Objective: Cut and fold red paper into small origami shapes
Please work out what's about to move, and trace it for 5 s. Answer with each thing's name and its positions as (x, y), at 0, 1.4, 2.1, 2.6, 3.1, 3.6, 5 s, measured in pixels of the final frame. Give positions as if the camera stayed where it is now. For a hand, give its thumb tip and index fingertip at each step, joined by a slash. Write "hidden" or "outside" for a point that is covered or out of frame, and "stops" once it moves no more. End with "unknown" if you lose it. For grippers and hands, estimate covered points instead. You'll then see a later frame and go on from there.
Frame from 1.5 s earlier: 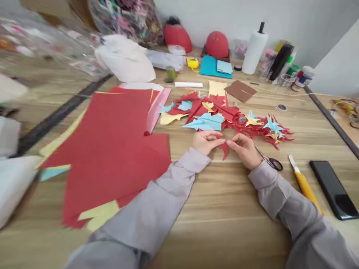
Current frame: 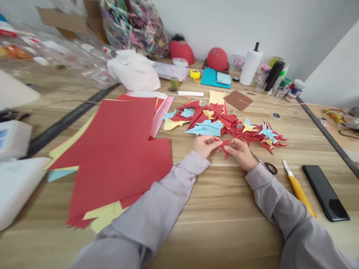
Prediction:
left hand: (226, 142)/(222, 142) (220, 136)/(215, 137) (224, 137)/(219, 138) (227, 137)/(224, 140) (227, 142)/(223, 140) (232, 147)/(227, 144) (222, 135)/(224, 135)
right hand: (224, 147)/(226, 147) (223, 146)/(223, 147) (224, 146)/(224, 146) (227, 144)/(230, 153) (224, 148)/(228, 156) (228, 144)/(230, 147) (232, 141)/(234, 148)

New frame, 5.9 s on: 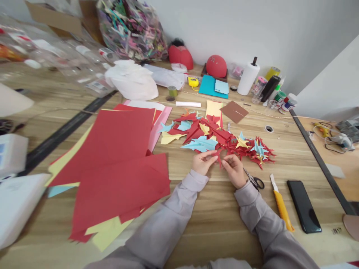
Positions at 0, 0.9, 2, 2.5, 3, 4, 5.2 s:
left hand: (220, 157)/(218, 151) (219, 156)/(217, 150) (219, 158)/(216, 147) (222, 162)/(220, 155) (224, 163)/(220, 159) (224, 164)/(221, 161) (219, 159)/(219, 158)

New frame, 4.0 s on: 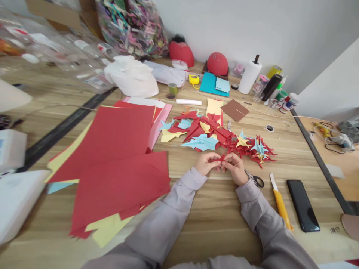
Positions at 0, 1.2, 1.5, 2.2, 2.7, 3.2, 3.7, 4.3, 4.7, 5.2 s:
left hand: (224, 163)/(221, 160) (219, 158)/(219, 157) (220, 157)/(218, 156) (217, 155)/(218, 156) (218, 156)/(218, 155) (218, 156)/(218, 156) (221, 158)/(220, 156) (224, 160)/(223, 157) (222, 162)/(221, 160) (223, 159)/(218, 150)

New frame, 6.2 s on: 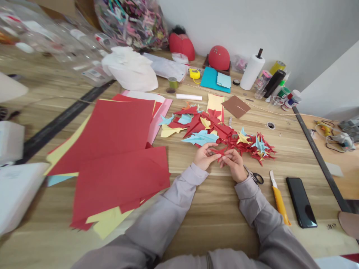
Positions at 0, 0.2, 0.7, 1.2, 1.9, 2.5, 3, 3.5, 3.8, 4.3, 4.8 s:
left hand: (222, 155)/(217, 145) (222, 155)/(217, 145) (223, 154)/(216, 147) (222, 154)/(218, 145) (222, 153)/(216, 145) (222, 154)/(218, 146) (222, 153)/(216, 144) (222, 154)/(217, 144) (221, 152)/(217, 145) (220, 150)/(214, 145) (218, 149)/(215, 145)
right hand: (223, 156)/(226, 155) (223, 157)/(226, 155) (223, 156)/(228, 155) (222, 155)/(224, 157) (221, 156)/(221, 158) (221, 157)/(223, 161) (221, 156)/(222, 160) (220, 157)/(220, 162) stops

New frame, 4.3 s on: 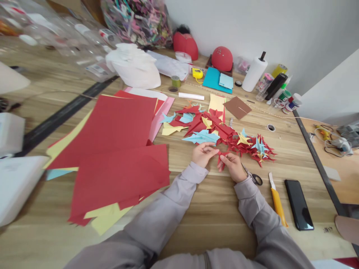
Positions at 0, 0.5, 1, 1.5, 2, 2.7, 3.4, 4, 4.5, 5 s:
left hand: (220, 150)/(215, 145) (219, 149)/(215, 145) (218, 147)/(214, 143) (214, 145)/(213, 143) (222, 153)/(218, 147) (221, 152)/(216, 143) (219, 151)/(219, 146) (221, 152)/(219, 146) stops

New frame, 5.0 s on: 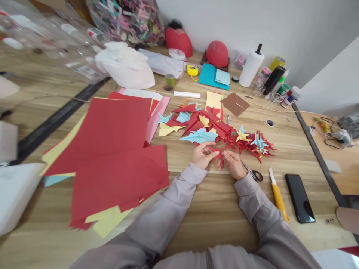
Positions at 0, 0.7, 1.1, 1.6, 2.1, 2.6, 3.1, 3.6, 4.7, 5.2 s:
small red origami paper piece: (220, 156) (220, 157) (220, 155) (221, 155) (221, 154) (222, 153) (222, 154) (222, 153) (226, 150) (224, 150)
right hand: (224, 152)/(221, 159) (219, 155)/(219, 159) (219, 156)/(220, 160) (222, 153)/(222, 160) (223, 152)/(222, 157) (224, 151)/(223, 157) (223, 153)/(221, 158) (224, 152)/(222, 158) (229, 148)/(227, 154) (222, 154)/(222, 155)

